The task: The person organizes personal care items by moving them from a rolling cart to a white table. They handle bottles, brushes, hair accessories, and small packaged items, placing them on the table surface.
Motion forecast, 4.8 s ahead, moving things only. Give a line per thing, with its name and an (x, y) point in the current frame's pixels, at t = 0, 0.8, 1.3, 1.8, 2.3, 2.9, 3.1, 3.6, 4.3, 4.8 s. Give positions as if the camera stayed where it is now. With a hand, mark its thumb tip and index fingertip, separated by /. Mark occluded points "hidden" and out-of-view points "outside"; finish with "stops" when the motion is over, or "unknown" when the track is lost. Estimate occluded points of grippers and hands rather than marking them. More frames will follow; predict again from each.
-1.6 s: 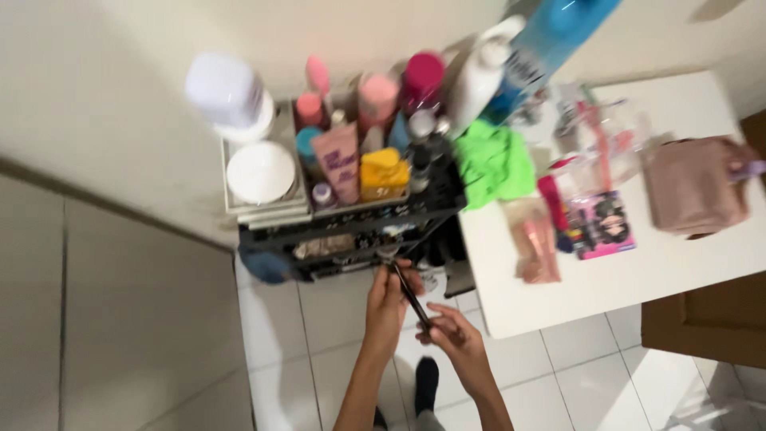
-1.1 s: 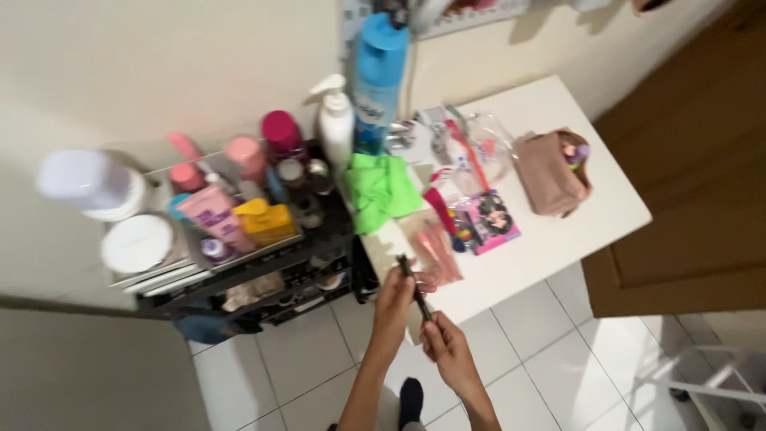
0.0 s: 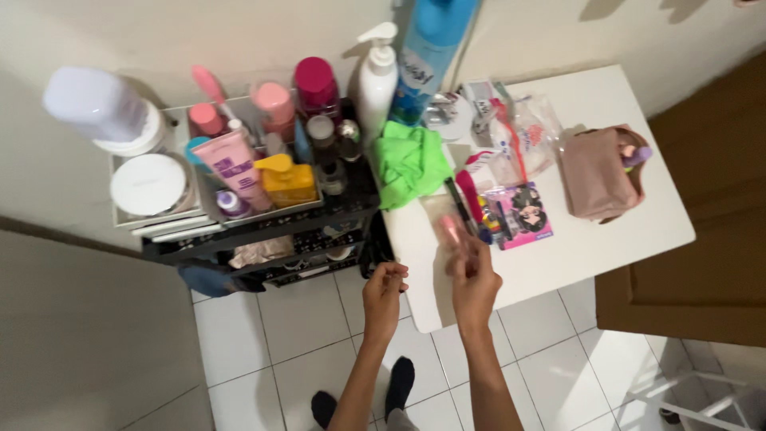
blue cartoon notebook: hidden hidden hidden hidden hidden hidden (348, 227) (336, 263) (386, 276) (424, 235)
left hand: (399, 274)/(406, 271) (320, 249)/(324, 243) (330, 237)/(334, 241) (327, 228)/(329, 224) (323, 225)/(327, 225) (322, 230)/(327, 225) (316, 238)/(320, 231) (319, 276)/(317, 265) (368, 295)/(354, 274) (413, 257)/(397, 231)
right hand: (460, 252)/(467, 236) (337, 243)/(334, 236) (326, 230)/(335, 219) (330, 211)/(328, 208) (323, 193)/(321, 190) (341, 207)/(339, 208) (336, 223)/(335, 227) (334, 290)/(330, 289) (402, 302)/(393, 296) (461, 271)/(461, 266)

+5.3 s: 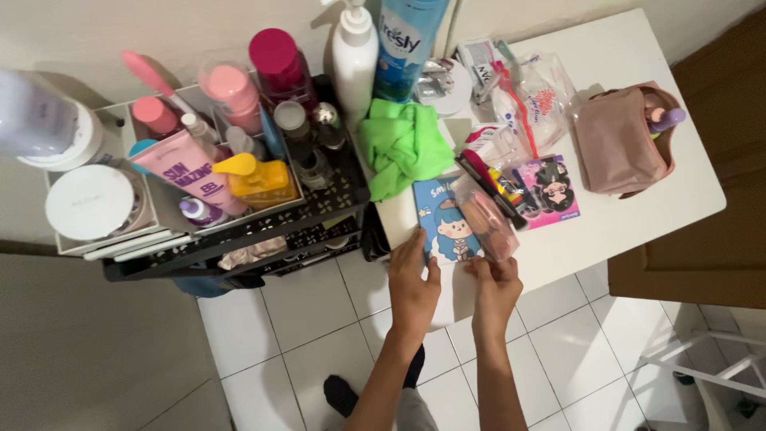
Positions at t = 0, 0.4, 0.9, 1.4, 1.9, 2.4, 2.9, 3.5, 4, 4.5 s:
pale yellow label sheets: hidden hidden hidden hidden hidden (301, 238) (300, 262) (373, 266) (447, 214) (432, 222)
clear packet of pink makeup items: (486, 223) (485, 214) (485, 214) (485, 214) (485, 214) (485, 214) (485, 214) (485, 214) (495, 203) (473, 216)
left hand: (433, 257)/(421, 227) (396, 267)/(399, 253) (317, 257)/(303, 233) (306, 265)/(300, 229) (311, 269)/(302, 234) (302, 244)/(303, 241) (295, 269)/(301, 267) (369, 279)/(367, 274) (363, 267)/(374, 258) (314, 263)/(320, 258)
right hand: (480, 260)/(479, 255) (454, 277)/(457, 264) (319, 252)/(318, 236) (337, 203)/(339, 200) (340, 209)/(341, 203) (293, 277)/(297, 249) (300, 312)/(306, 284) (394, 287)/(397, 264) (466, 231)/(480, 211) (403, 246)/(408, 230)

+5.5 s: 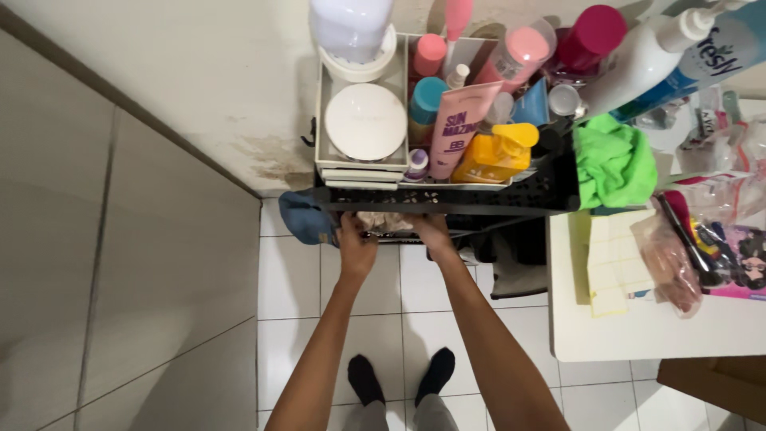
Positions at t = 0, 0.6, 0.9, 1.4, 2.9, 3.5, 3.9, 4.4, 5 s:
beige leopard-print pouch: (384, 221) (435, 269) (538, 288) (649, 238) stops
coiled white cable: hidden (374, 223) (374, 223) (374, 223) hidden hidden hidden hidden (475, 246)
left hand: (371, 238)/(359, 212) (423, 274)/(419, 250) (522, 276)/(522, 261) (574, 275)/(583, 271) (378, 250)/(382, 249) (375, 243)/(372, 234) (374, 241)/(377, 223) (383, 236)/(382, 229) (426, 235)/(436, 233)
right hand: (405, 217)/(403, 209) (449, 283)/(465, 289) (555, 310)/(548, 291) (708, 276)/(673, 254) (422, 239)/(418, 235) (395, 222)/(404, 212) (385, 221)/(391, 214) (445, 224)/(445, 221) (467, 249)/(465, 249)

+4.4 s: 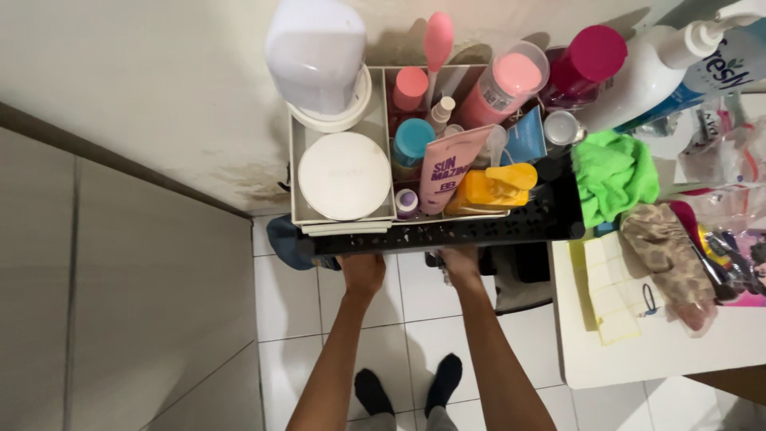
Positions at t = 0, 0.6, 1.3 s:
coiled white cable: hidden (478, 269) (637, 302)
left hand: (378, 257)/(377, 248) (424, 259)/(435, 255) (597, 317)/(610, 315)
right hand: (443, 237)/(443, 233) (470, 273)/(467, 273) (657, 323)/(658, 323)

